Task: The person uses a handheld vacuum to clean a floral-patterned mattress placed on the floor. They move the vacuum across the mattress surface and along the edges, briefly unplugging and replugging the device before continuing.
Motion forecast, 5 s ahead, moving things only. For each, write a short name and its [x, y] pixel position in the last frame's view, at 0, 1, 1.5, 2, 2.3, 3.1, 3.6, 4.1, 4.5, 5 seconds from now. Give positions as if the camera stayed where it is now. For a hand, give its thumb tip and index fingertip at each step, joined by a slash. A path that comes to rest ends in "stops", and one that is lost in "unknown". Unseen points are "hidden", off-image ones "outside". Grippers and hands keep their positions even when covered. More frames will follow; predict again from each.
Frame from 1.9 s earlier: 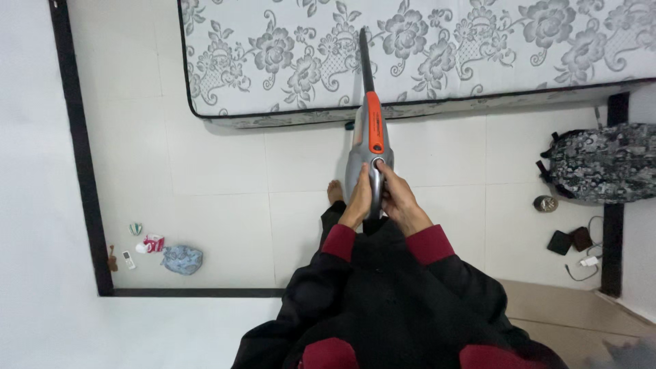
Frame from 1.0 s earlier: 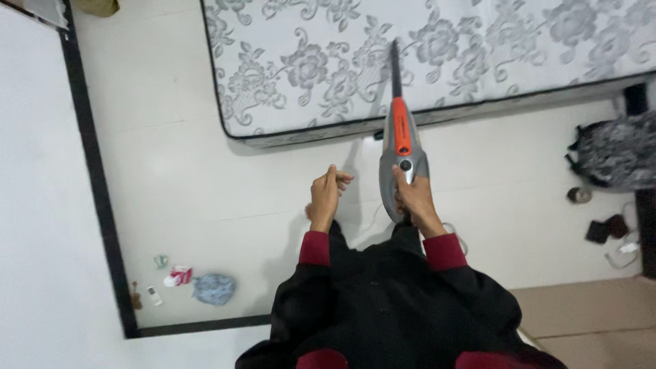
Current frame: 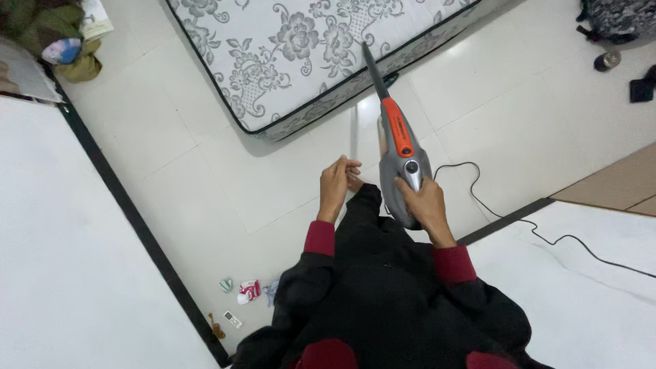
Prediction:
gray and orange handheld vacuum: [405, 151] [361, 81] [373, 67] outside outside [432, 100] [398, 40] outside outside [366, 73]
left hand: [342, 154]/[359, 163] [284, 77]/[303, 90] [306, 68]/[321, 81] [317, 12]/[333, 21] [338, 6]/[353, 14] [364, 98]/[378, 102] [334, 76]/[349, 79] [321, 12]/[337, 18] [326, 16]/[341, 22] [353, 263]/[358, 246]
right hand: [398, 179]/[407, 191] [351, 108]/[357, 123] [363, 92]/[371, 106] outside outside [444, 133]/[447, 135] [407, 71]/[415, 76] [421, 3]/[428, 10] [415, 23]/[421, 26] [384, 100]/[388, 99]

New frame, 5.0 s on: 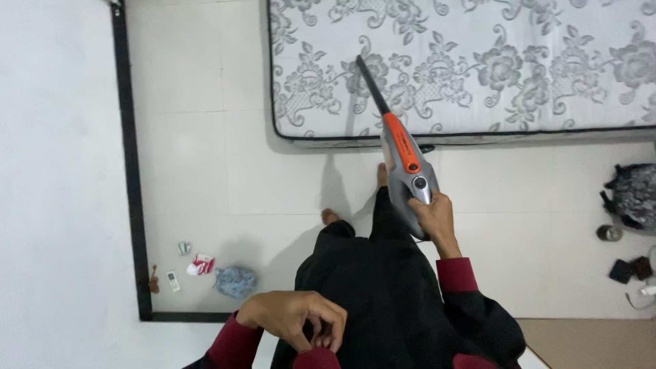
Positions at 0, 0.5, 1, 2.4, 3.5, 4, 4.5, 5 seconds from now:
gray and orange handheld vacuum: [410, 167] [384, 120] [370, 44] [290, 103] [273, 20] [201, 74] [194, 48] outside
left hand: [318, 367]/[330, 354] [315, 158]/[319, 156] [294, 71]/[300, 74] [229, 85]/[239, 89] outside/[214, 1] [176, 18]/[185, 28] [136, 10]/[147, 19] outside
right hand: [413, 200]/[416, 198] [382, 150]/[388, 154] [367, 73]/[371, 79] [279, 132]/[287, 138] [260, 47]/[259, 55] [177, 96]/[189, 104] [174, 73]/[182, 82] outside

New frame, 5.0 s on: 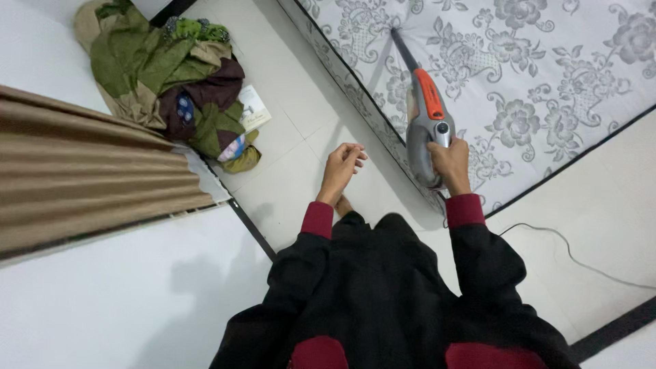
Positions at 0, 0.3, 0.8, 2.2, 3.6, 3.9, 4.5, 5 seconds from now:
gray and orange handheld vacuum: [433, 115] [418, 96] [426, 24] [342, 129] [285, 80] [271, 77] [286, 63] [279, 55]
left hand: [356, 149]/[363, 150] [350, 128]/[356, 130] [341, 106]/[347, 106] [278, 137]/[285, 138] [225, 68]/[233, 70] [214, 59]/[224, 61] [211, 52]/[219, 54] [213, 54]/[221, 55]
right hand: [432, 146]/[436, 151] [415, 126]/[418, 132] [428, 59]/[432, 66] [341, 142]/[353, 153] [283, 93]/[297, 98] [269, 91]/[286, 97] [285, 77]/[302, 85] [277, 68]/[293, 80]

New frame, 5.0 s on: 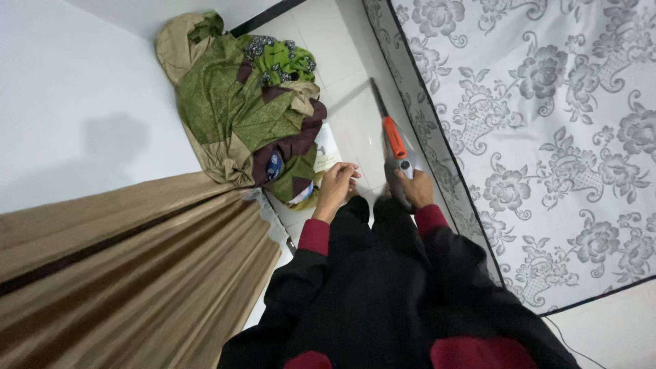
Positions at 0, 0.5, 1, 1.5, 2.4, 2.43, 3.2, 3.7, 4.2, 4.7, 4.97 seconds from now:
gray and orange handheld vacuum: [400, 155] [400, 144] [428, 125] [410, 119] [369, 39] [366, 37] [364, 27] [372, 27] [406, 20] [454, 63] [462, 55]
left hand: [350, 168]/[356, 169] [361, 152]/[366, 152] [376, 127]/[382, 127] [371, 110]/[377, 111] [317, 65]/[323, 68] [316, 64]/[322, 66] [315, 42]/[323, 46] [317, 47]/[324, 50] [346, 43]/[353, 48] [390, 52]/[395, 55] [394, 51]/[399, 57]
right hand: [397, 171]/[407, 182] [399, 162]/[410, 163] [426, 143]/[440, 149] [412, 135]/[426, 137] [366, 55]/[380, 65] [364, 55]/[379, 65] [362, 42]/[376, 47] [370, 44]/[385, 55] [405, 40]/[412, 63] [453, 87]/[462, 104] [461, 78]/[468, 93]

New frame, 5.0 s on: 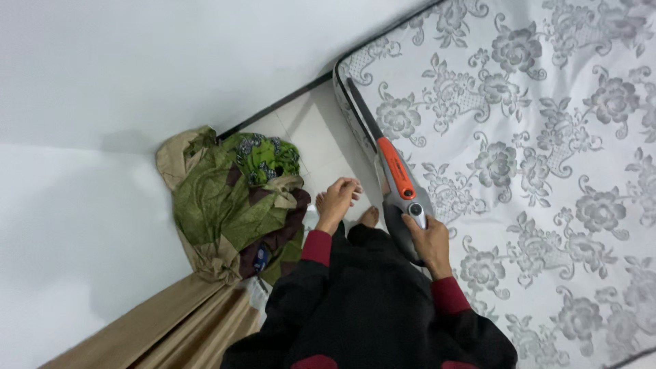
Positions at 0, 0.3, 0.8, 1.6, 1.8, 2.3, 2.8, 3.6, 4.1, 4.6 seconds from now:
gray and orange handheld vacuum: [406, 194] [402, 161] [403, 178] [430, 69] [453, 33] [431, 38] [382, 48] [472, 9] outside outside
left hand: [353, 184]/[358, 186] [352, 174]/[358, 176] [328, 128]/[334, 133] [342, 63]/[348, 71] [349, 39]/[355, 49] [356, 25]/[360, 37] [356, 36]/[359, 47] outside outside outside
right hand: [406, 216]/[416, 223] [401, 183]/[406, 193] [391, 195]/[395, 209] [412, 82]/[406, 101] [434, 48]/[426, 67] [415, 60]/[402, 68] [361, 56]/[350, 72] [457, 18]/[439, 40] outside outside

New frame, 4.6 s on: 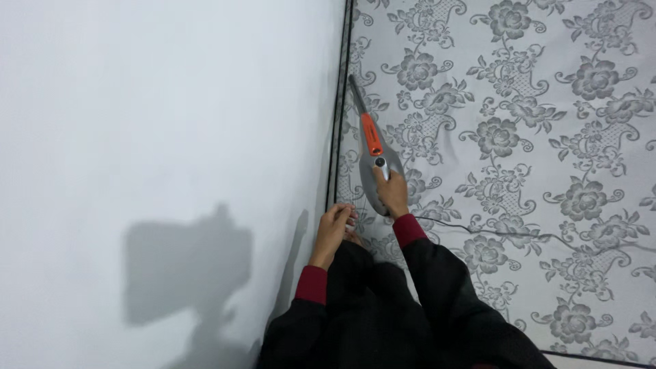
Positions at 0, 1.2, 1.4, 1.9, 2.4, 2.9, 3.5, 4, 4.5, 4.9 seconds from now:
gray and orange handheld vacuum: [377, 152] [447, 170] [447, 201] [435, 130] [409, 82] [450, 118] [479, 139] [440, 74] [446, 131] [459, 138]
left hand: [348, 209]/[355, 210] [397, 233]/[402, 233] [399, 216]/[406, 215] [389, 151]/[394, 154] [370, 108]/[378, 113] [407, 122]/[413, 125] [419, 129]/[426, 132] [395, 131]/[400, 134] [416, 130]/[421, 134] [420, 138]/[425, 141]
right hand: [375, 169]/[380, 186] [450, 183]/[451, 202] [451, 219]/[454, 237] [436, 145]/[438, 163] [405, 94]/[407, 115] [453, 132]/[456, 150] [492, 165]/[507, 159] [453, 97]/[462, 96] [462, 157]/[468, 155] [476, 161]/[485, 157]

